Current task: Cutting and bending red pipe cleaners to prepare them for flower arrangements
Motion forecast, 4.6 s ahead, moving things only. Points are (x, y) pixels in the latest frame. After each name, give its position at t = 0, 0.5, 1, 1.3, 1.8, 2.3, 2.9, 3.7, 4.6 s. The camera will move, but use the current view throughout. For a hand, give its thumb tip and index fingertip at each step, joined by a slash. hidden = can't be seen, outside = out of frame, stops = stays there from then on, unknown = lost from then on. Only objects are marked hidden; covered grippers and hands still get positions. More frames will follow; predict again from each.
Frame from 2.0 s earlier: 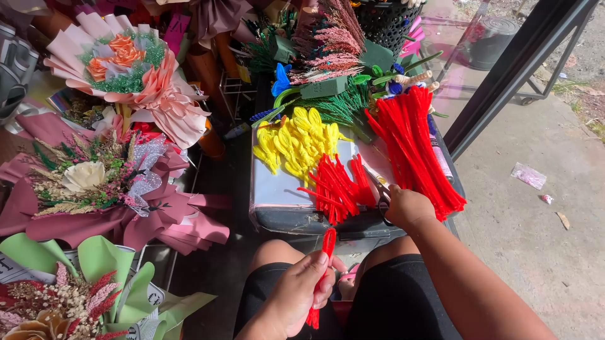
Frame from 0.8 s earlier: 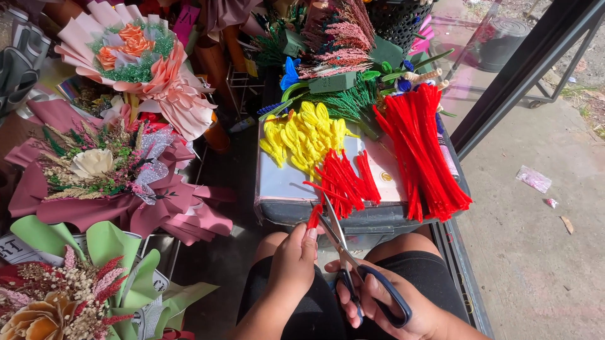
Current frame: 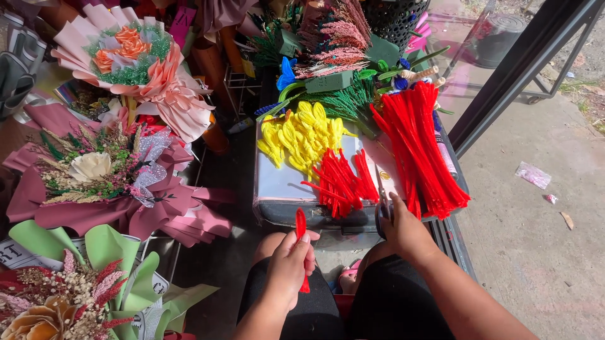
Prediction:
scissors with dark blue handles: (383, 199) (392, 190) stops
red pipe cleaner: (302, 249) (316, 241) (379, 151) hidden hidden hidden hidden hidden hidden
red pipe cleaner: hidden hidden hidden hidden hidden (423, 141) (418, 138) (327, 177) (369, 242)
left hand: (305, 237)/(320, 239) (312, 235)/(323, 233) (318, 238)/(319, 227) (316, 242)/(317, 231) (323, 247)/(327, 238) (321, 247)/(325, 239) (321, 247)/(326, 239) (309, 238)/(329, 241) (328, 270)/(327, 294)
right hand: (382, 221)/(392, 193) (354, 224)/(352, 207) (384, 174)/(378, 177) (398, 174)/(412, 159) (447, 172)/(447, 175) (453, 173)/(452, 171) (468, 168)/(464, 167) (416, 203)/(415, 207) (426, 213)/(417, 207)

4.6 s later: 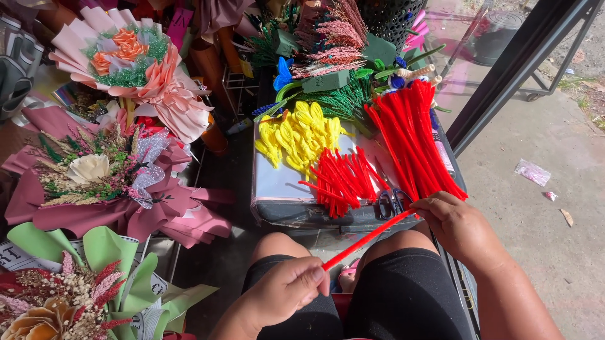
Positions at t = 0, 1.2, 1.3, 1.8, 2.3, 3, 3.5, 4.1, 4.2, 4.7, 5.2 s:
red pipe cleaner: (364, 241) (352, 208) (356, 211) (305, 223) (309, 227) (308, 229) (324, 222) (353, 228) (342, 229) (336, 219) (337, 220)
left hand: (323, 270)/(322, 294) (334, 240)/(328, 235) (350, 247)/(340, 234) (341, 244)/(343, 243) (344, 254)/(346, 251) (346, 251)/(347, 248) (351, 248)/(344, 245) (355, 265)/(353, 261) (355, 271)/(353, 265) (352, 262)/(353, 263) (359, 269)/(362, 263)
right hand: (422, 211)/(413, 205) (337, 251)/(333, 262) (346, 245)/(339, 247) (343, 269)/(346, 262) (347, 278)/(347, 269) (351, 271)/(361, 267) (358, 259)/(361, 249) (352, 271)/(352, 269) (351, 273)/(353, 270) (349, 278)/(358, 263) (353, 290)/(354, 258)

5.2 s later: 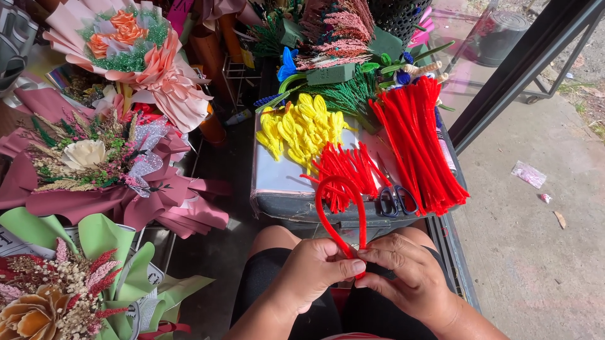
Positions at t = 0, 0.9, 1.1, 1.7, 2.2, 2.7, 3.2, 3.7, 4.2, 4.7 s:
scissors with dark blue handles: (389, 186) (389, 186) (389, 186) (389, 186) (389, 186) (392, 186) (394, 186) (357, 238) (336, 258) (336, 250)
red pipe cleaner: (342, 214) (395, 245) (404, 243) (396, 268) (370, 274) (330, 261) (327, 261) (311, 226) (290, 219) (314, 226)
left hand: (363, 264)/(366, 258) (383, 302)/(378, 306) (387, 304)/(376, 313) (370, 316)/(361, 319) (355, 302)/(359, 287) (336, 253)/(347, 271) (333, 255)/(344, 271) (312, 234)/(324, 244) (289, 226)/(303, 226) (307, 245)/(319, 236)
right hand: (357, 285)/(360, 253) (387, 291)/(366, 276) (392, 280)/(388, 279) (424, 245)/(415, 247) (396, 243)/(384, 248) (388, 206)/(400, 181) (408, 199)/(408, 190) (367, 276)/(348, 242) (362, 284)/(323, 268) (372, 268)/(323, 269)

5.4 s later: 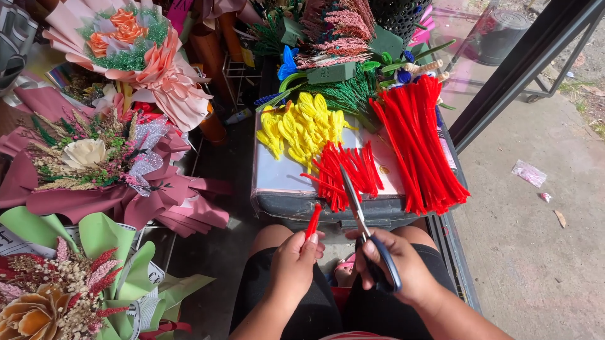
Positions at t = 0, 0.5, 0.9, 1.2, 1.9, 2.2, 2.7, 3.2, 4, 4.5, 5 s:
scissors with dark blue handles: (364, 231) (395, 190) (396, 184) stops
red pipe cleaner: (312, 229) (318, 250) (313, 237) (366, 159) hidden hidden hidden hidden hidden hidden hidden
red pipe cleaner: hidden hidden hidden hidden hidden (412, 122) (355, 206) (349, 234) (312, 206) (319, 204) (323, 200)
left hand: (313, 237)/(324, 239) (317, 238)/(331, 239) (320, 237)/(328, 235) (321, 240)/(324, 231) (325, 244)/(329, 237) (330, 245)/(334, 237) (320, 239)/(320, 257) (356, 248)/(355, 260) (333, 219)/(334, 228) (343, 225)/(346, 229) (353, 237)/(359, 235)
right hand: (365, 246)/(348, 239) (394, 205)/(405, 188) (330, 261)/(328, 270) (374, 181)/(371, 185) (417, 180)/(415, 171) (444, 174)/(434, 164) (395, 216)/(385, 208) (356, 229)/(355, 229) (351, 268)/(353, 239) (352, 265)/(354, 248) (358, 255)/(359, 246)

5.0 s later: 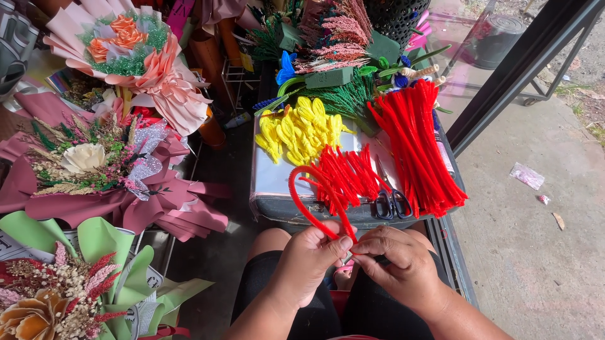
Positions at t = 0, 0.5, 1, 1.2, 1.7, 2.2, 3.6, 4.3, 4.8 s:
red pipe cleaner: (320, 203) (335, 199) (339, 196) (339, 198) (339, 196) (397, 234) (386, 280) (331, 257) (333, 253)
left hand: (350, 240)/(356, 237) (354, 242)/(350, 245) (357, 248)/(359, 247) (358, 251)/(362, 246) (351, 251)/(335, 213) (375, 299)/(364, 223) (352, 330)/(371, 278) (335, 250)/(346, 266) (334, 250)/(345, 266)
right hand: (354, 257)/(355, 249) (352, 269)/(357, 262) (357, 257)/(360, 255) (357, 260)/(370, 262) (366, 259)/(382, 244) (384, 274)/(381, 280) (423, 241)/(410, 250) (395, 202)/(405, 177) (388, 204)/(394, 187)

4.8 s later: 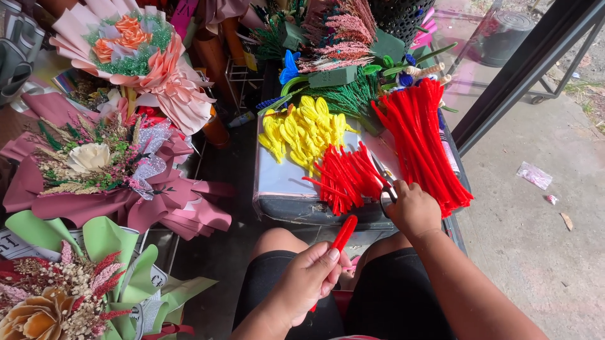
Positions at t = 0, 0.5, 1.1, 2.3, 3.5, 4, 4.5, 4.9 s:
scissors with dark blue handles: (389, 188) (399, 172) (323, 270) (384, 200) (385, 183) stops
red pipe cleaner: (336, 253) (330, 242) (297, 217) (303, 226) (312, 236) (355, 172) hidden hidden
left hand: (337, 250)/(347, 266) (330, 242)/(342, 257) (295, 225)/(311, 226) (302, 232)/(316, 235) (317, 235)/(320, 230) (315, 238)/(317, 226) (317, 241)/(323, 232) (327, 245)/(328, 231)
right hand: (391, 204)/(397, 186) (402, 199)/(410, 160) (357, 289)/(320, 275) (375, 219)/(394, 190) (322, 263)/(314, 269) (357, 183)/(370, 179) (435, 183)/(428, 178) (432, 175)/(426, 163)

